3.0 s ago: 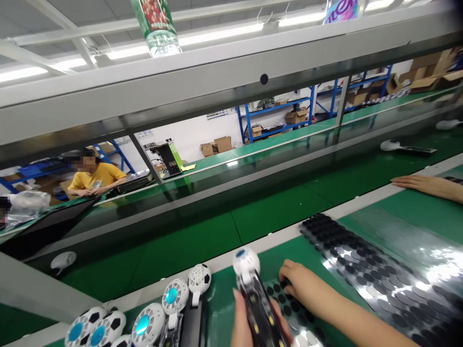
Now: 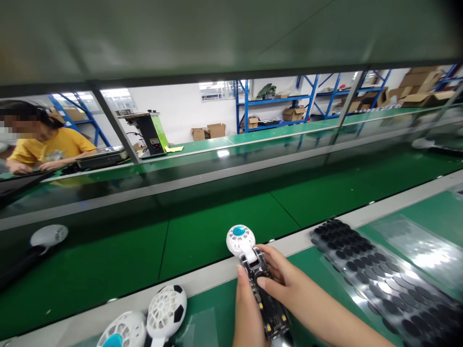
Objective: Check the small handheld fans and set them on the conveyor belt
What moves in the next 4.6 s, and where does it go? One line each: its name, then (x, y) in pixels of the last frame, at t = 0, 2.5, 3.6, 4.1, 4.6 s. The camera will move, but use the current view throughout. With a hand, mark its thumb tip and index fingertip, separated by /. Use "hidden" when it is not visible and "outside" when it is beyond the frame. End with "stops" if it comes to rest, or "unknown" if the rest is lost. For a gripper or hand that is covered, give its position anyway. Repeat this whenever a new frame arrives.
white and black handheld fan: (257, 281) (330, 190) stops
white and black handheld fan: (35, 251) (126, 217) (206, 263) (291, 313) (286, 311)
left hand: (240, 260)/(260, 256) (144, 208)/(148, 212) unknown
right hand: (262, 279)/(253, 250) (299, 340)/(280, 334) (284, 278)/(287, 289) (281, 297)/(280, 308) (280, 303)/(275, 308)

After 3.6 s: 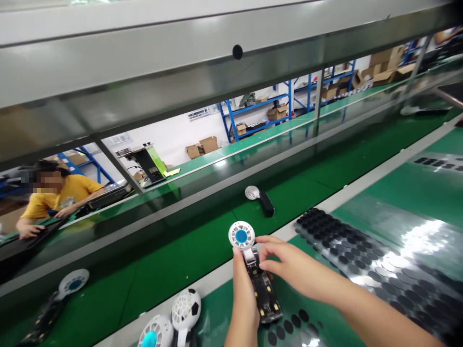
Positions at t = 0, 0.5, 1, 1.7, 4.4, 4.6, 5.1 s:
white and black handheld fan: (200, 260) (260, 278) (260, 278) (256, 280) (272, 180) stops
white and black handheld fan: (59, 301) (59, 301) (59, 301) (59, 301) (234, 278) (250, 283) (260, 286)
right hand: (266, 263)/(268, 270) (267, 278)/(266, 286) (268, 283)/(263, 287) (278, 249)/(276, 252) unknown

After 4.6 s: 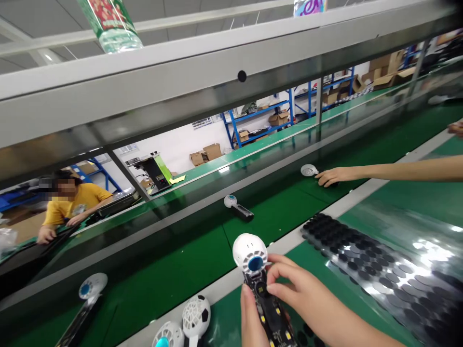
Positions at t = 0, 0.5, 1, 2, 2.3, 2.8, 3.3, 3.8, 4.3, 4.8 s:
white and black handheld fan: (260, 284) (270, 286) (270, 284) (264, 285) (257, 281) (236, 223) (283, 192) stops
white and black handheld fan: (84, 306) (84, 306) (84, 306) (84, 306) (84, 306) (84, 306) (163, 264) (216, 248) (271, 286) (285, 293)
left hand: (248, 282)/(261, 280) (258, 293)/(259, 287) (254, 297)/(257, 289) (260, 286)/(262, 285) (253, 277)/(257, 282) (217, 227)/(225, 234) (164, 261)/(165, 268) (208, 243)/(226, 250) (236, 276)/(256, 272) (244, 296)/(258, 281)
right hand: (273, 287)/(277, 296) (274, 290)/(276, 298) (273, 290)/(274, 299) (284, 267)/(281, 266) (285, 271)/(281, 269) (283, 274)/(279, 271) (302, 335)/(287, 336) outside (278, 291)/(282, 298) (278, 298)/(279, 306)

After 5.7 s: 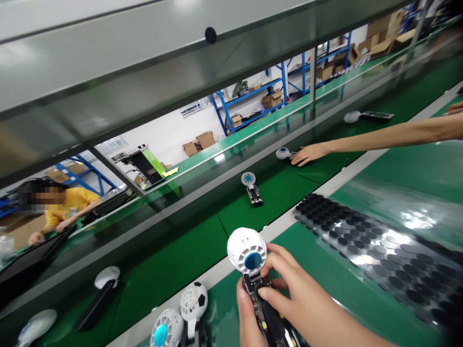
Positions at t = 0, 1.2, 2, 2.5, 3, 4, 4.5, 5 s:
white and black handheld fan: (259, 285) (253, 303) (242, 212) stops
white and black handheld fan: (100, 295) (100, 295) (148, 267) (158, 262) (182, 244) (259, 295) (254, 296) (255, 301)
left hand: (241, 285)/(253, 269) (237, 283)/(273, 289) (161, 235)/(154, 235) (163, 251)/(161, 253) (188, 236)/(187, 237) unknown
right hand: (267, 290)/(264, 280) (289, 311)/(271, 289) (282, 292)/(273, 289) (289, 307)/(275, 310) (290, 315)/(280, 316) (269, 281)/(272, 287) (265, 288)/(271, 296) (273, 299)/(277, 309)

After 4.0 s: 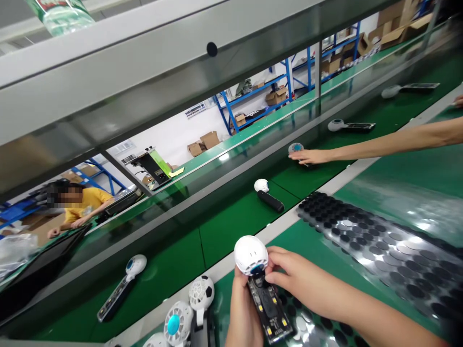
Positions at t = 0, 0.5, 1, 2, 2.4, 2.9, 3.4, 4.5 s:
white and black handheld fan: (262, 286) (257, 288) (259, 293) (261, 303) (262, 304) (261, 303) (254, 298) (243, 208)
white and black handheld fan: (123, 286) (123, 286) (123, 286) (123, 286) (123, 286) (123, 286) (123, 286) (204, 236)
right hand: (271, 275)/(273, 279) (268, 281)/(273, 288) (274, 291)/(278, 299) (269, 305)/(276, 316) (269, 305)/(274, 316) (268, 302)/(266, 294) (270, 249)/(269, 253) (298, 304)/(283, 303)

